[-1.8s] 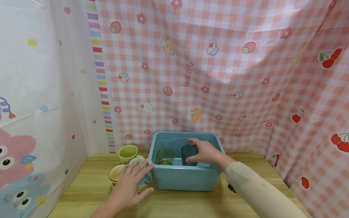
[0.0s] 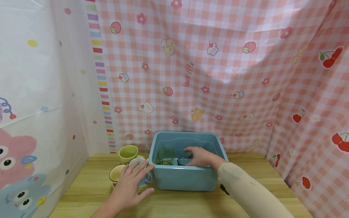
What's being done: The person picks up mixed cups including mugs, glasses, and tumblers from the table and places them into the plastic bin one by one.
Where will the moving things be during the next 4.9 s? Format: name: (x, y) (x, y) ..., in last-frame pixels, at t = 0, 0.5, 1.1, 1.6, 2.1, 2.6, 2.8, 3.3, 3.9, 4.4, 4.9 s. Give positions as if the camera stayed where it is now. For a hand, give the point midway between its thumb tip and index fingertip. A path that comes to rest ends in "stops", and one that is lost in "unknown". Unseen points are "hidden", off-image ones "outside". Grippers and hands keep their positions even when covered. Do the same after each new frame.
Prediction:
right hand: (182, 156) (182, 157) (182, 159) (183, 160) (184, 162) (185, 162) (184, 163) (183, 162) (182, 157) (184, 152) (187, 148)

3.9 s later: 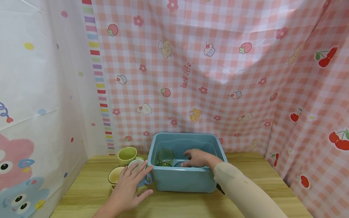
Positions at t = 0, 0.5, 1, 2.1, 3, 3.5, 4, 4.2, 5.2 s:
right hand: (181, 158) (182, 153) (186, 149) (199, 143) (213, 145) (217, 150) (218, 155) (218, 156) (218, 157)

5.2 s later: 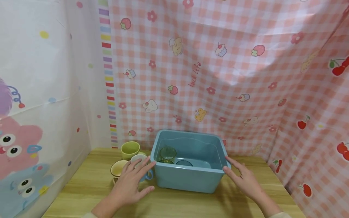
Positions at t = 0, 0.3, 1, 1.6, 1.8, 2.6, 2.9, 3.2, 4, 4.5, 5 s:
cream patterned mug with brown rim: (118, 171) (118, 171) (118, 171) (118, 171) (118, 171) (123, 171) (123, 171) (123, 171) (123, 175) (125, 178) (123, 179)
left hand: (155, 171) (153, 170) (126, 174) (120, 172) (120, 171) (124, 165) (126, 165) (125, 166) (121, 172) (121, 175) (119, 181)

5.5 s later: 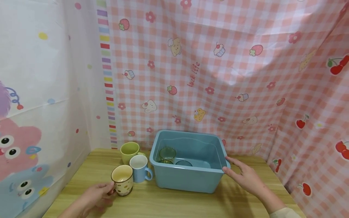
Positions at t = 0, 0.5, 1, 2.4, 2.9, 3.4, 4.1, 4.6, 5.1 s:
cream patterned mug with brown rim: (123, 180) (123, 179) (121, 170) (127, 160) (128, 158) (132, 156) (137, 153) (139, 151) (143, 150)
left hand: (117, 184) (116, 180) (115, 172) (119, 161) (120, 159) (122, 158) (127, 155) (128, 154) (131, 152)

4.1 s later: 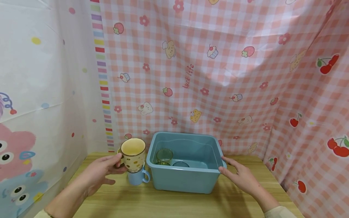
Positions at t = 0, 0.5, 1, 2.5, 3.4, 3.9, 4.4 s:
cream patterned mug with brown rim: (134, 155) (136, 153) (139, 151) (152, 147) (169, 144) (175, 148) (177, 150)
left hand: (123, 158) (125, 157) (127, 155) (141, 149) (158, 147) (163, 147) (165, 146)

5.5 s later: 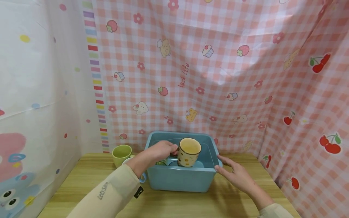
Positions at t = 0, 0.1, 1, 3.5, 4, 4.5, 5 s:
cream patterned mug with brown rim: (189, 153) (190, 153) (199, 156) hidden (199, 166) stops
left hand: (176, 149) (177, 149) (186, 153) unknown

